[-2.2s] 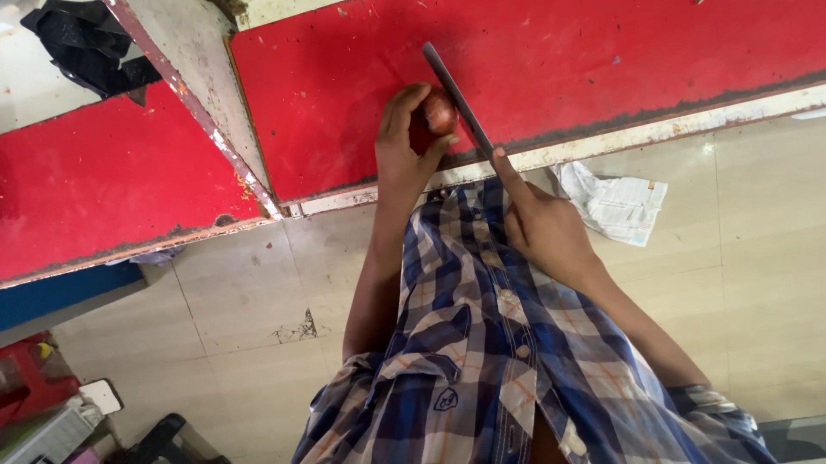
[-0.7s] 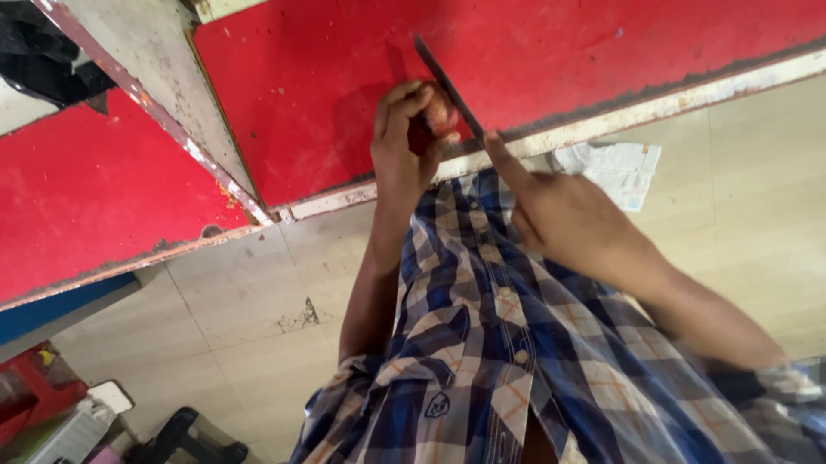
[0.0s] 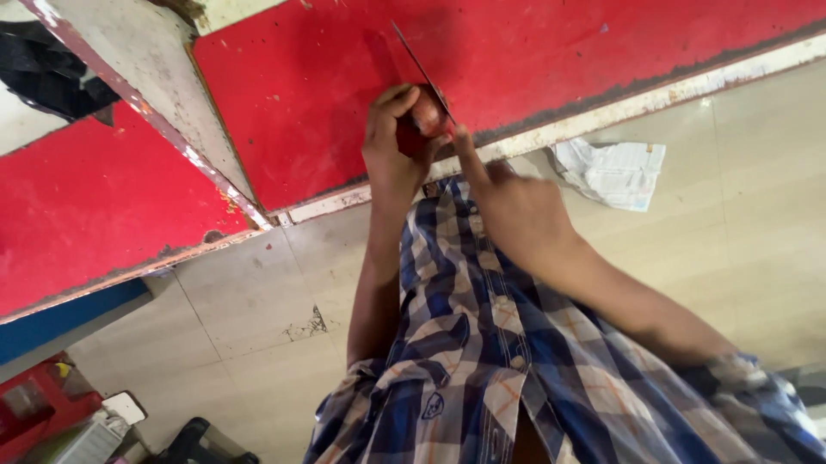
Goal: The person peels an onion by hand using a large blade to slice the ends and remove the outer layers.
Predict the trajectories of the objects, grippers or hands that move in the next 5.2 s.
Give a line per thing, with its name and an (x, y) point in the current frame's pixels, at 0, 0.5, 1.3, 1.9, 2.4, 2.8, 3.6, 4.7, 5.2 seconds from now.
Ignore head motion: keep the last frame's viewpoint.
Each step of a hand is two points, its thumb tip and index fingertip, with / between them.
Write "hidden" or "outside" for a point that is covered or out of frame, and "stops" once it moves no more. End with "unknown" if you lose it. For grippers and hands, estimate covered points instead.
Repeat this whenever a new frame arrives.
red onion: (429, 115) (396, 112) (413, 128) (401, 128) (434, 195) (444, 229) (454, 208) (463, 177) (451, 106)
large steel knife: (430, 84) (402, 88) (520, 39) (482, 68) (419, 130) (440, 289) (444, 248) (425, 176) (433, 40)
round onion end slice: hidden hidden (536, 30) outside stops
left hand: (447, 130)/(410, 95) (416, 122)/(388, 98) (431, 150)/(391, 94) (428, 152)/(378, 103) (437, 247)/(427, 156) (431, 279)/(461, 196) (429, 243)/(463, 180) (423, 178)/(447, 193) (453, 114)/(454, 77)
right hand: (500, 191)/(467, 127) (468, 186)/(453, 126) (565, 121)/(550, 59) (531, 159)/(518, 98) (491, 179)/(502, 175) (480, 262)/(508, 213) (479, 252)/(520, 210) (475, 194)/(511, 181) (483, 91)/(501, 100)

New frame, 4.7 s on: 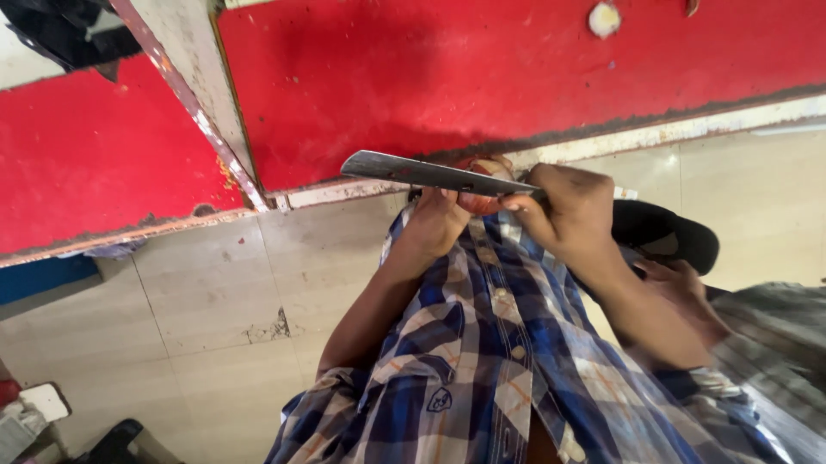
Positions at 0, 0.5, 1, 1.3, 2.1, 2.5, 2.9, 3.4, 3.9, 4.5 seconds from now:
red onion: (484, 184) (479, 116) (449, 84) (474, 104) (488, 130) (510, 147) (523, 132) (514, 121) (515, 133) (462, 65)
large steel knife: (449, 178) (472, 52) (513, 30) (475, 50) (446, 133) (481, 131) (488, 129) (530, 82) (481, 138) (479, 165)
left hand: (447, 180)/(464, 199) (482, 124)/(485, 90) (436, 93)/(449, 66) (464, 111)/(484, 100) (472, 164)/(491, 107) (486, 128)/(519, 119) (517, 118)/(507, 152) (494, 151)/(508, 80) (488, 146)/(525, 103) (420, 52)/(478, 51)
right hand: (497, 201)/(530, 194) (513, 106)/(526, 118) (516, 113)/(569, 102) (493, 124)/(538, 115) (480, 175)/(526, 155) (511, 186)/(567, 142) (524, 164)/(579, 147) (552, 163)/(602, 128) (520, 181)/(576, 144) (531, 183)/(567, 174)

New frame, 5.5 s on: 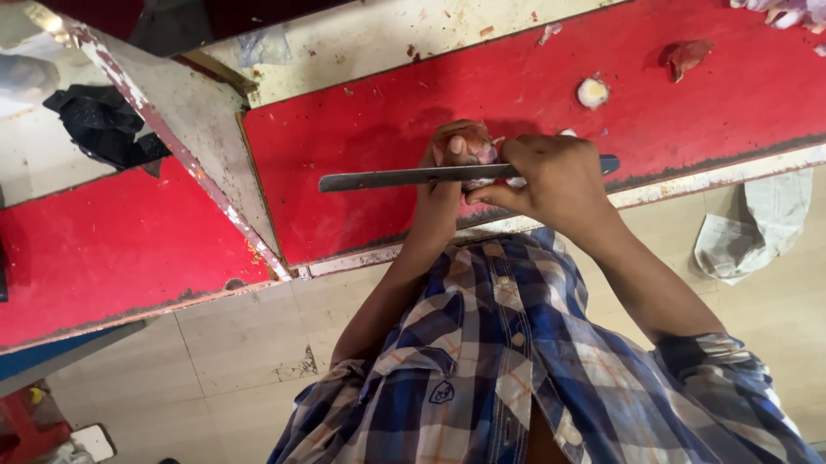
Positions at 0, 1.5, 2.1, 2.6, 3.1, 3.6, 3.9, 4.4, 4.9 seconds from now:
red onion: (471, 152) (479, 176) (478, 170) (470, 155) (467, 153) (474, 159) (478, 150) (469, 160) (497, 184)
large steel knife: (429, 175) (452, 154) (501, 122) (437, 197) (522, 110) (457, 151) (460, 168) (535, 123) (488, 156)
left hand: (458, 140)/(477, 132) (450, 138)/(492, 150) (438, 149)/(479, 144) (435, 137)/(470, 135) (422, 145)/(464, 126) (446, 151)/(474, 126) (443, 149)/(468, 124) (440, 149)/(467, 132) (457, 170)/(496, 154)
right hand: (471, 199)/(514, 165) (488, 202)/(528, 181) (518, 191)/(544, 165) (483, 215)/(521, 202) (535, 160)/(593, 152) (475, 194)/(516, 179) (485, 189)/(530, 188) (545, 173)/(568, 174) (509, 205)/(518, 175)

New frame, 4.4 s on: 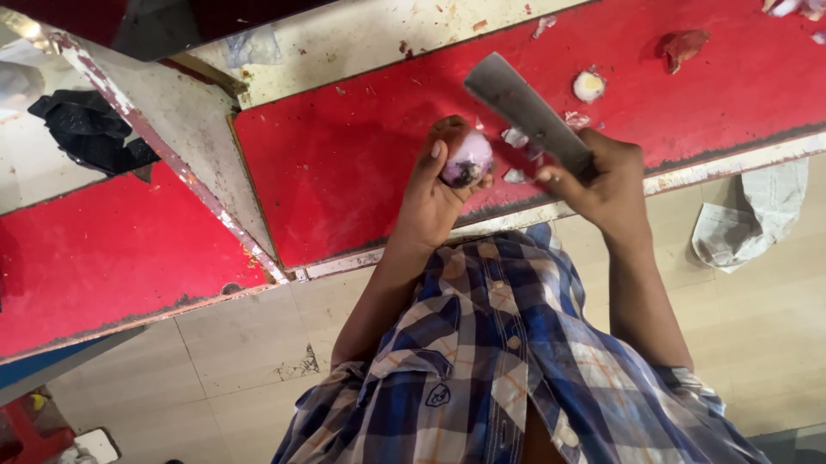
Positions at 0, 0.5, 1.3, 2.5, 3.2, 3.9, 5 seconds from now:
red onion: (465, 157) (494, 181) (460, 169) (491, 187) (452, 150) (487, 166) (481, 165)
large steel knife: (532, 117) (484, 153) (540, 109) (481, 145) (536, 120) (487, 111) (462, 177)
reddish-brown onion skin piece: hidden hidden hidden hidden (423, 121) (459, 125) (455, 136)
left hand: (434, 146)/(461, 127) (452, 168)/(492, 150) (435, 146)/(458, 137) (477, 164)/(490, 166) (415, 133)/(436, 119) (442, 141)/(470, 119) (441, 149)/(476, 168)
right hand: (542, 170)/(565, 168) (506, 204)/(515, 171) (546, 181)/(575, 166) (494, 214)/(520, 196) (586, 184)/(553, 162) (488, 197)/(528, 176) (489, 211)/(514, 206)

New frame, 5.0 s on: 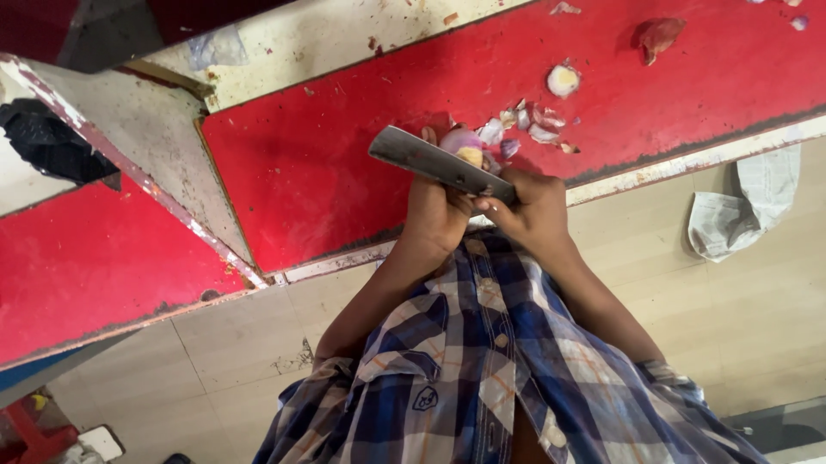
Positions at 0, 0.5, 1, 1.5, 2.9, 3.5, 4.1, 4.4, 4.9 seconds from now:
red onion: (465, 155) (485, 178) (430, 171) (463, 191) (472, 182) (437, 159) (460, 194) (473, 208) (481, 211)
large steel knife: (445, 168) (525, 115) (562, 93) (513, 136) (427, 220) (493, 171) (538, 126) (433, 185) (436, 236)
pinkish onion skin piece: hidden hidden (539, 161) (577, 83) stops
reddish-brown onion skin piece: (436, 125) (469, 130) (400, 123) (443, 137) (441, 137) (411, 119) (448, 118) (470, 127) (494, 147)
left hand: (423, 139)/(460, 158) (460, 134)/(498, 146) (385, 136)/(414, 109) (440, 153)/(472, 167) (451, 142)/(474, 155) (410, 127)/(421, 121) (437, 134)/(458, 134) (471, 148)/(479, 154) (500, 158)/(489, 180)
right hand: (474, 203)/(500, 195) (525, 179)/(517, 189) (566, 170)/(557, 167) (529, 207)/(547, 183) (471, 219)/(503, 205) (504, 199)/(517, 190) (538, 198)/(579, 186) (482, 225)/(536, 191) (491, 248)/(532, 204)

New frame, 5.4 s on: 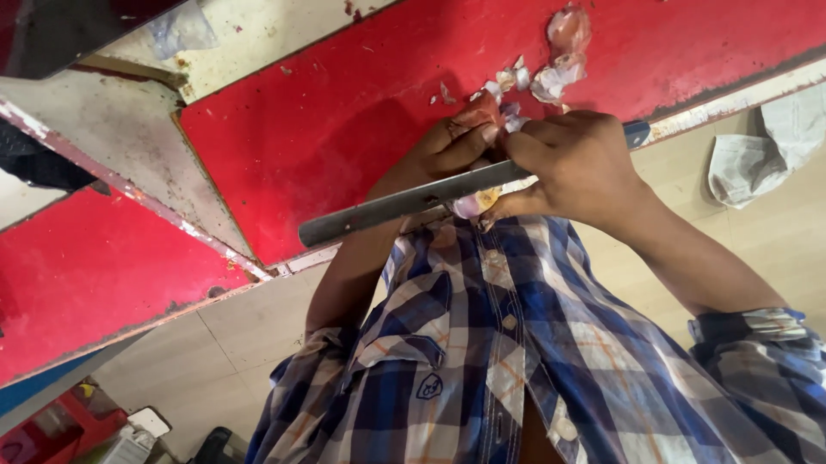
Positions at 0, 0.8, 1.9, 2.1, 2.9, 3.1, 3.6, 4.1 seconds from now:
red onion: (474, 193) (448, 157) (470, 126) (465, 117) (478, 149) (476, 142) (437, 114) (470, 120)
large steel knife: (423, 198) (437, 210) (427, 113) (411, 157) (432, 134) (418, 156) (494, 93) (424, 117)
reddish-brown onion skin piece: (478, 112) (436, 88) (515, 63) outside (763, 2) stops
left hand: (482, 162)/(488, 140) (438, 100)/(452, 102) (437, 84)/(480, 107) (425, 91)/(464, 94) (459, 109)/(486, 128) (447, 103)/(473, 123) (391, 83)/(427, 76) (432, 98)/(465, 89)
right hand: (487, 215)/(517, 148) (503, 202)/(545, 177) (486, 148)/(529, 141) (473, 172)/(516, 160) (486, 178)/(537, 151) (483, 169)/(527, 155) (535, 137)/(573, 147) (476, 142)/(523, 128)

